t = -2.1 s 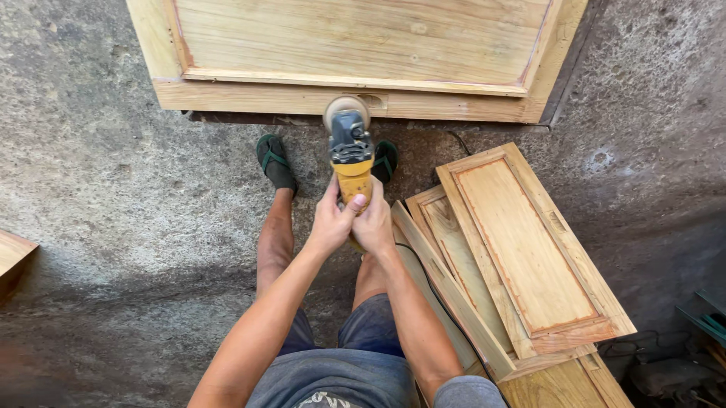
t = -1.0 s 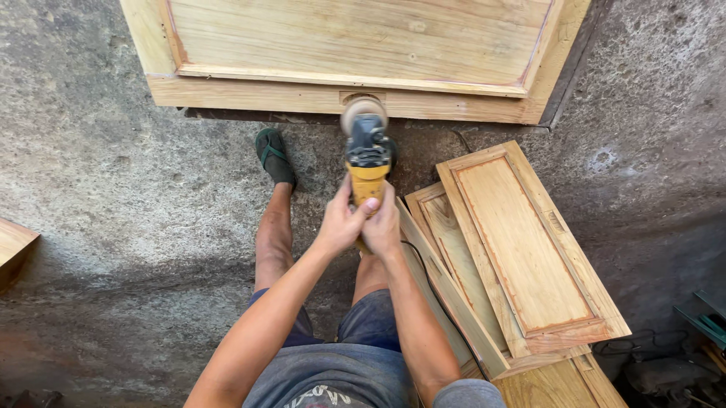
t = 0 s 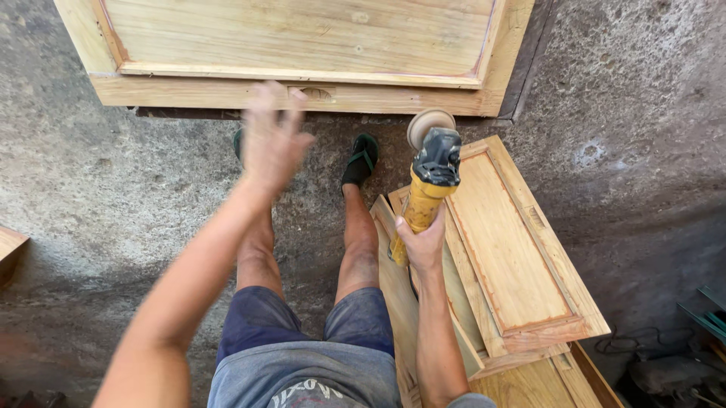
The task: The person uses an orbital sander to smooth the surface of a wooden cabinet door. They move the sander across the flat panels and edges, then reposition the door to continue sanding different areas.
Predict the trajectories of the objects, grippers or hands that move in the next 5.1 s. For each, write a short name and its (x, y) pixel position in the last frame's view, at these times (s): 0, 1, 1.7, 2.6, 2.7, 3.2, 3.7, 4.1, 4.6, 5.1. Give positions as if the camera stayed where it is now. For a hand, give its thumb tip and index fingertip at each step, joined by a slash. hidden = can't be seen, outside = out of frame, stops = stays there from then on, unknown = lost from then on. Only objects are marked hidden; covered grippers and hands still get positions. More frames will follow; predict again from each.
yellow and black power sander: (432, 176) (348, 180) (315, 160) (272, 147) (281, 146) (282, 141) (336, 153) (314, 146) (339, 151) (382, 158)
left hand: (315, 140)/(301, 97) (240, 124)/(201, 81) (319, 196)/(297, 159) (283, 184)/(272, 153) (290, 184)/(276, 151) (291, 177)/(277, 145) (340, 189)/(320, 155) (327, 182)/(308, 149) (351, 185)/(327, 154) (389, 193)/(365, 160)
right hand: (398, 219)/(420, 198) (331, 223)/(353, 192) (296, 200)/(322, 174) (270, 193)/(293, 166) (274, 193)/(299, 166) (275, 186)/(299, 158) (318, 194)/(344, 170) (308, 190)/(330, 162) (329, 194)/(352, 168) (360, 198)/(387, 175)

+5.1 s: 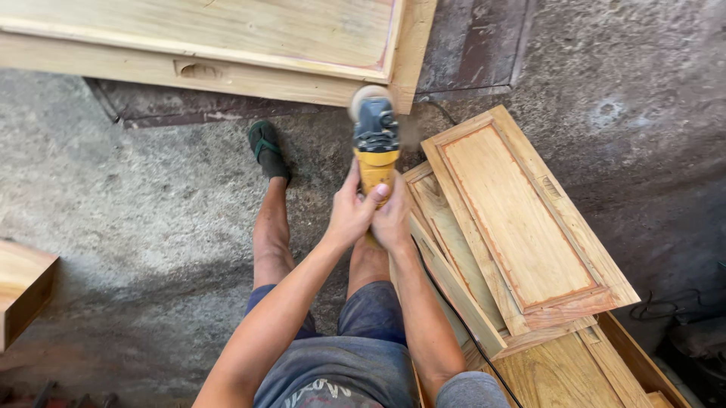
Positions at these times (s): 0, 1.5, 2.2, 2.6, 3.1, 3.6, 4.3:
yellow and black power sander: (375, 150) (333, 151) (305, 147) (284, 147) (293, 144) (274, 145) (281, 147)
large wooden cabinet door: (204, 39) (204, 39) (204, 39) (204, 39) (210, 40) (197, 44) (186, 37)
left hand: (384, 187)/(359, 153) (340, 187)/(316, 152) (307, 189)/(287, 153) (282, 187)/(265, 151) (196, 37)/(169, 22) (199, 47)/(163, 21) (201, 48)/outside
right hand: (356, 194)/(383, 167) (316, 195)/(342, 167) (287, 192)/(310, 167) (268, 191)/(295, 166) (274, 190)/(300, 166) (257, 188)/(288, 162) (264, 189)/(295, 163)

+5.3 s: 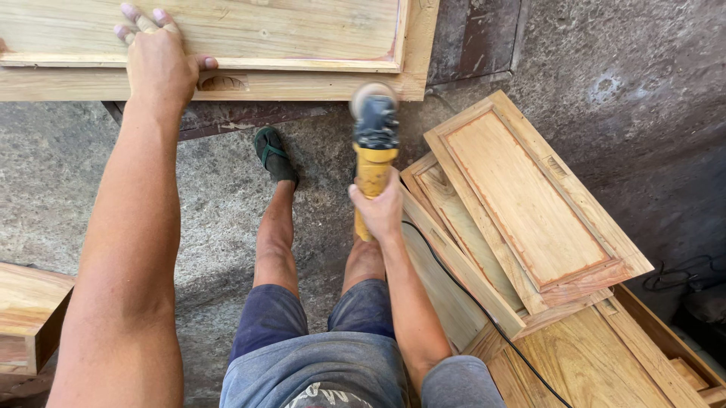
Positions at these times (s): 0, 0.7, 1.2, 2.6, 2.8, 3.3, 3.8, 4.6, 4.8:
yellow and black power sander: (375, 151) (367, 147) (376, 149) (396, 147) (367, 150) (301, 142) (342, 147) (412, 146) (387, 143)
large wooden cabinet door: (210, 43) (212, 37) (210, 34) (200, 27) (202, 36) (259, 40) (226, 43) (220, 35) (218, 33)
left hand: (215, 64)/(153, 7) (209, 67)/(144, 11) (205, 67)/(143, 14) (196, 61)/(132, 6) (213, 62)/(148, 6) (247, 51)/(226, 29) (229, 52)/(198, 26) (205, 60)/(153, 6) (204, 61)/(151, 2)
right hand: (352, 187)/(376, 168) (355, 187)/(379, 163) (363, 185)/(386, 163) (376, 183)/(399, 165) (353, 188)/(378, 163) (290, 184)/(315, 156) (322, 187)/(349, 163) (381, 179)/(404, 162) (368, 181)/(394, 161)

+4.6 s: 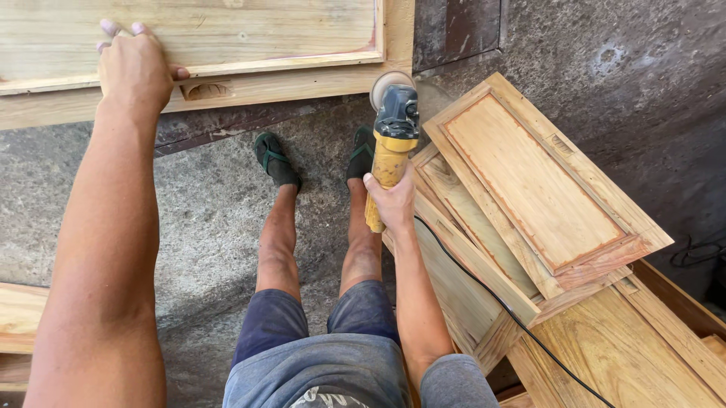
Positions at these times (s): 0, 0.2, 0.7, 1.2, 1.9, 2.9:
yellow and black power sander: (395, 139) (369, 138) (382, 136) (378, 139) (399, 132) (365, 137)
large wooden cabinet door: (195, 48) (193, 46) (201, 41) (197, 35) (200, 39) (243, 42)
left hand: (183, 73)/(128, 25) (182, 75)/(125, 22) (179, 75)/(122, 24) (174, 72)/(118, 21) (179, 76)/(122, 25) (255, 91)/(205, 43)
right hand: (365, 175)/(389, 156) (353, 178)/(378, 157) (365, 177)/(389, 155) (363, 178)/(385, 156) (379, 171)/(402, 150) (350, 180)/(371, 153)

